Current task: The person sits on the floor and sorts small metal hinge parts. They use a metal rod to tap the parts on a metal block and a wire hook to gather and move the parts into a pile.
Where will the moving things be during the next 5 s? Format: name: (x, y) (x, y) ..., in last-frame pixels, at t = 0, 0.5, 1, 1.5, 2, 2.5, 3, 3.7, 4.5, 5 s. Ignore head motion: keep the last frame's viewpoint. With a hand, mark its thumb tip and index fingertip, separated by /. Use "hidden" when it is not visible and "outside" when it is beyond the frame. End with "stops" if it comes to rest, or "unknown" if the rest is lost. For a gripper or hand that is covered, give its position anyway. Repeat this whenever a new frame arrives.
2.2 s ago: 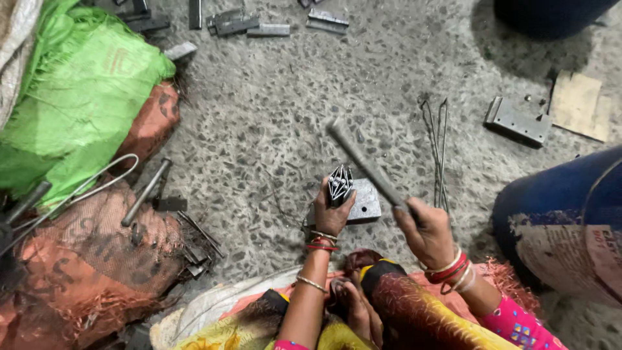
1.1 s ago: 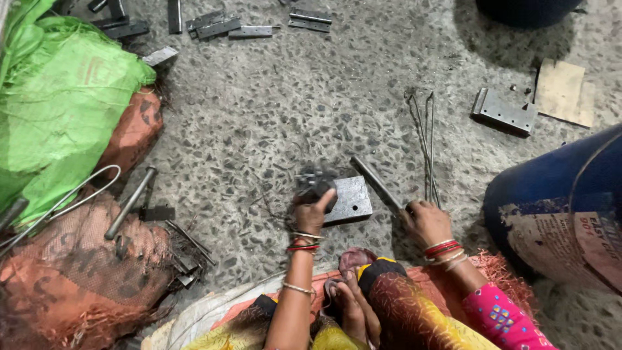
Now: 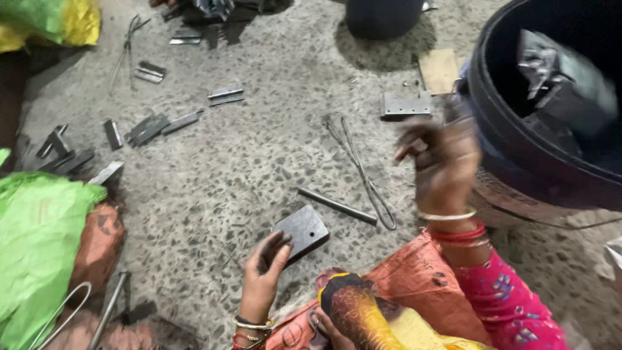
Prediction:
wire hook: (362, 173) (361, 156) (352, 152) (175, 178) (153, 183) (106, 146) (114, 138) (157, 153) (213, 188) (215, 156)
steel hinge: (107, 173) (107, 173) (107, 173) (107, 173) (113, 191) (143, 202) stops
steel hinge: (225, 96) (225, 96) (225, 96) (225, 96) (225, 96) (225, 96) (225, 96) (225, 96) (225, 96) (208, 152)
steel hinge: (151, 131) (151, 131) (151, 131) (151, 131) (151, 131) (151, 131) (151, 131) (148, 142) (155, 202) (119, 223)
left hand: (286, 247)/(282, 229) (278, 285)/(268, 271) (261, 274)/(257, 267) (251, 273)/(247, 268) (244, 275)/(239, 268) (255, 273)/(258, 268) (257, 279)/(261, 274) (248, 280)/(248, 273) stops
right hand: (456, 124)/(427, 109) (373, 200)/(386, 188) (364, 188)/(370, 175) (214, 199)/(201, 187) (188, 199)/(173, 186) (139, 155)/(121, 149) (142, 149)/(124, 138) (189, 178)/(167, 160) (245, 202)/(230, 187) (247, 183)/(234, 162)

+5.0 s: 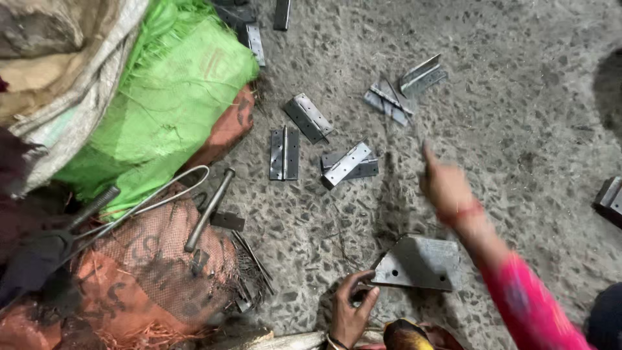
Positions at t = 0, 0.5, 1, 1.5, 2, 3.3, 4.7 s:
wire hook: (408, 119) (441, 104) (405, 42) (375, 143) (273, 49) (375, 114) (297, 70)
steel hinge: (389, 102) (364, 167) stops
steel hinge: (423, 76) (419, 85) (393, 136) (393, 136) (393, 136) (393, 136) hidden
steel hinge: (255, 45) (255, 45) (255, 45) (255, 45) (256, 45) (330, 175) (330, 175)
right hand: (425, 176)/(429, 144) (439, 150)/(444, 123) (410, 96)/(417, 69) (418, 201)/(405, 170) (313, 82)/(295, 61) (413, 159)/(405, 129) (345, 117)/(327, 88)

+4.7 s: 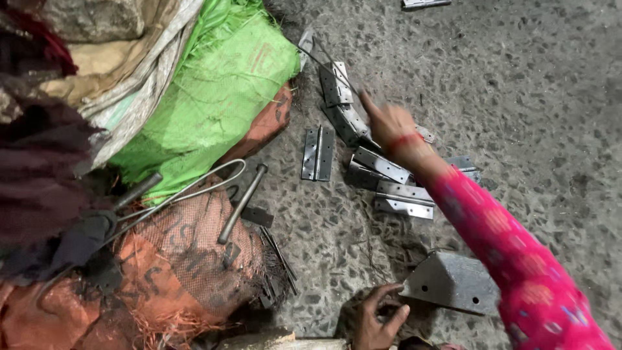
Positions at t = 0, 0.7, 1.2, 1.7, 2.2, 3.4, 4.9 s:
wire hook: (335, 70) (361, 62) (419, 192) (399, 102) (448, 232) (526, 273) (560, 247)
steel hinge: (305, 47) (348, 68) (348, 68) (361, 83) (403, 227) (403, 227) (444, 255)
left hand: (406, 305)/(401, 286) (410, 312)/(402, 292) (415, 320)/(407, 294) (411, 317)/(403, 294) (411, 316)/(402, 291) (409, 311)/(402, 289) (369, 275)/(371, 268)
right hand: (380, 121)/(365, 91) (384, 111)/(379, 79) (447, 238)/(444, 202) (435, 157)/(422, 125) (482, 292)/(477, 247) outside/(560, 318) (462, 285)/(470, 276)

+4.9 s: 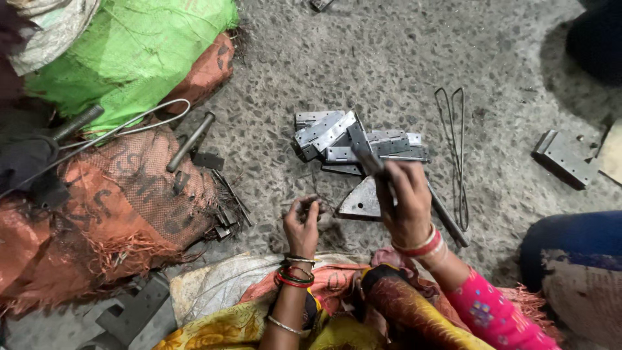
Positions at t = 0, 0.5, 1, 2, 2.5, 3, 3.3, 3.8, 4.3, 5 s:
steel hinge: (367, 156) (358, 200) (332, 209) (320, 221) (310, 219) (317, 219) (316, 221) (314, 217) (310, 221) (308, 215)
left hand: (314, 203)/(316, 199) (339, 213)/(338, 208) (328, 207)/(328, 206) (326, 214)/(325, 209) (325, 208)/(317, 200) (323, 206)/(318, 202) (325, 212)/(322, 207) (319, 209)/(316, 204) (313, 207)/(308, 203) (311, 206)/(313, 211)
right hand: (383, 181)/(387, 170) (373, 218)/(372, 203) (351, 218)/(350, 220) (375, 153)/(379, 153) (349, 210)/(348, 196) (352, 190)/(357, 183) (359, 161)/(356, 144) (358, 172)/(358, 163) (377, 216)/(372, 199) (379, 232)/(377, 210)

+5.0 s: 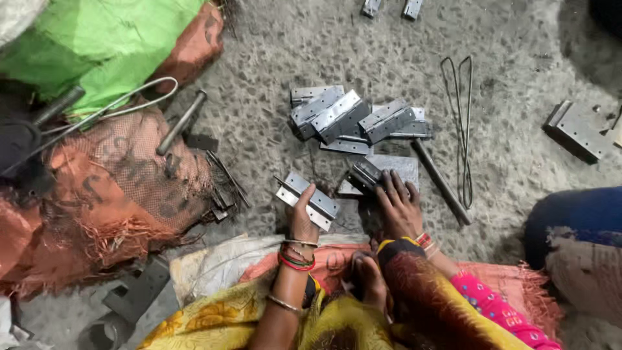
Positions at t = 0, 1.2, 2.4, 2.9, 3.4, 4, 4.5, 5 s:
left hand: (310, 193)/(313, 198) (320, 199)/(320, 193) (324, 203)/(324, 198) (313, 193)/(312, 190) (314, 198)/(311, 192) (303, 197)/(309, 189) (306, 196)/(310, 192) (297, 199)/(309, 190)
right hand: (381, 216)/(379, 194) (380, 196)/(373, 189) (349, 123)/(348, 101) (349, 144)/(357, 141) (339, 128)/(330, 109) (335, 173)/(338, 168) (352, 159)/(351, 149) (329, 183)/(331, 175)

